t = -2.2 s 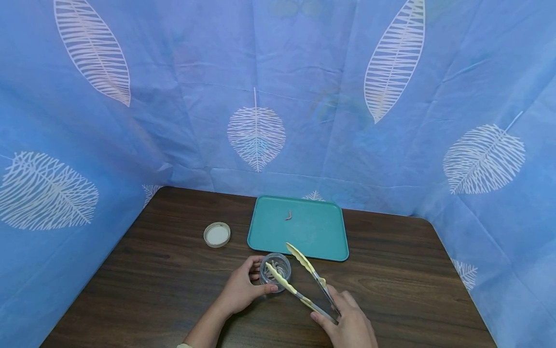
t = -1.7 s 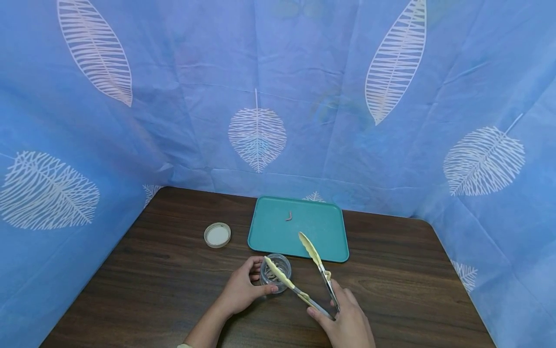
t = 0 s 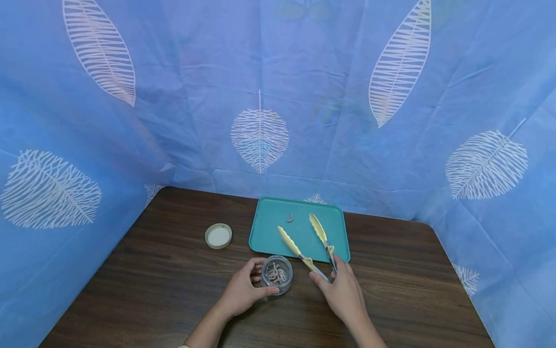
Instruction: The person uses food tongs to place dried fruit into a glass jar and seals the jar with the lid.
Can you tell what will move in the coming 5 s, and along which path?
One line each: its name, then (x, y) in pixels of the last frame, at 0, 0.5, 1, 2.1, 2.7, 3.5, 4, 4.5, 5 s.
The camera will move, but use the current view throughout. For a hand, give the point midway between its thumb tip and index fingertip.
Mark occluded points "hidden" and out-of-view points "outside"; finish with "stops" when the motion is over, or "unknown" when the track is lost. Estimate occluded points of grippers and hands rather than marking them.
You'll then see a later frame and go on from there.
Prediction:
yellow-tipped metal tongs: (316, 256) (316, 248) (314, 245) (307, 237) (309, 237) (311, 240) (311, 247) (308, 259) (306, 275)
right hand: (330, 263) (330, 255) (326, 251) (322, 244) (322, 245) (326, 249) (326, 259) (323, 272) (319, 288)

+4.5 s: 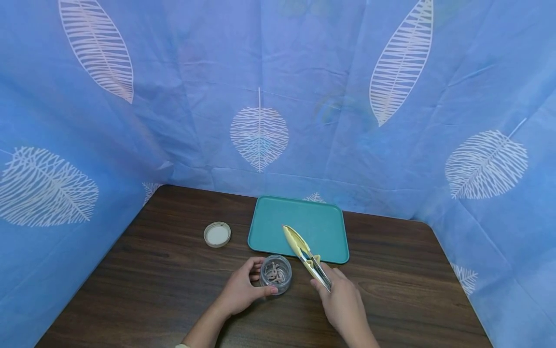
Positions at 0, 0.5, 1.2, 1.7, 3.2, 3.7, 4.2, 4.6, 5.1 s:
yellow-tipped metal tongs: (308, 258) (305, 275) (305, 289) (309, 293) hidden (403, 310) stops
right hand: (322, 272) (318, 288) (321, 305) (327, 310) unknown

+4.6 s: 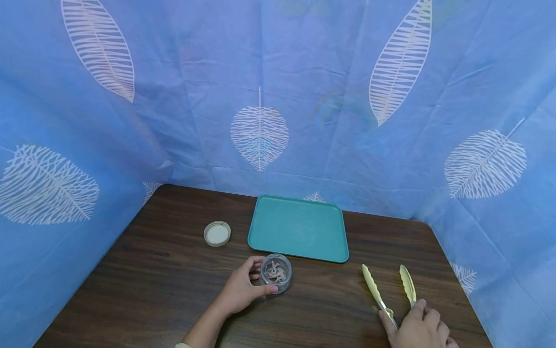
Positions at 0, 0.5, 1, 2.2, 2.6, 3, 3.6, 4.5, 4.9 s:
left hand: (279, 273) (279, 273) (279, 273) (277, 274) (267, 276) (238, 265) (214, 237) (221, 235) (216, 237)
right hand: (408, 312) (361, 286) (328, 270) (282, 270) stops

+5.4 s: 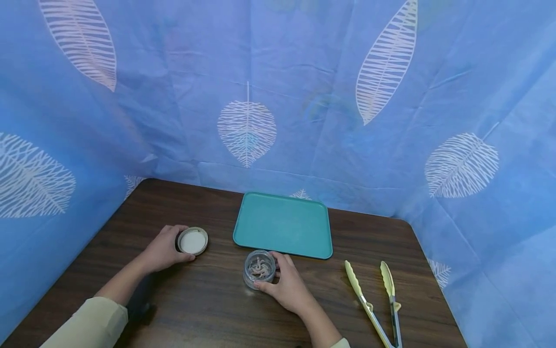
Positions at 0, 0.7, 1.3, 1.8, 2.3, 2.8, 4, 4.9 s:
small glass jar: (260, 270) (261, 271) (262, 274) (264, 273) (269, 275) (269, 278) (275, 282) (272, 283)
round cream jar lid: (193, 241) (212, 258) (231, 263) (244, 262) (253, 269) (253, 271) (257, 280) (255, 277)
left hand: (198, 243) (218, 259) (238, 262) (253, 258) (262, 266) (262, 270) (260, 283) (262, 273)
right hand: (267, 268) (267, 271) (267, 274) (267, 270) (267, 271) (266, 274) (268, 276) (266, 279)

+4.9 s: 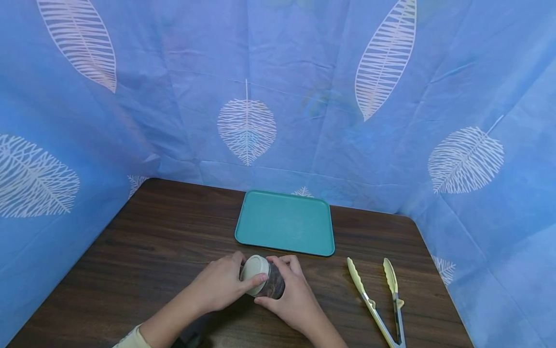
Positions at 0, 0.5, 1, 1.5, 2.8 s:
small glass jar: (273, 280) (276, 282) (285, 286) (285, 288) (277, 277)
round cream jar lid: (255, 275) (258, 277) (265, 287) (266, 290) (277, 268)
left hand: (262, 271) (269, 275) (272, 286) (272, 288) (280, 273)
right hand: (266, 277) (270, 279) (275, 283) (276, 285) (284, 271)

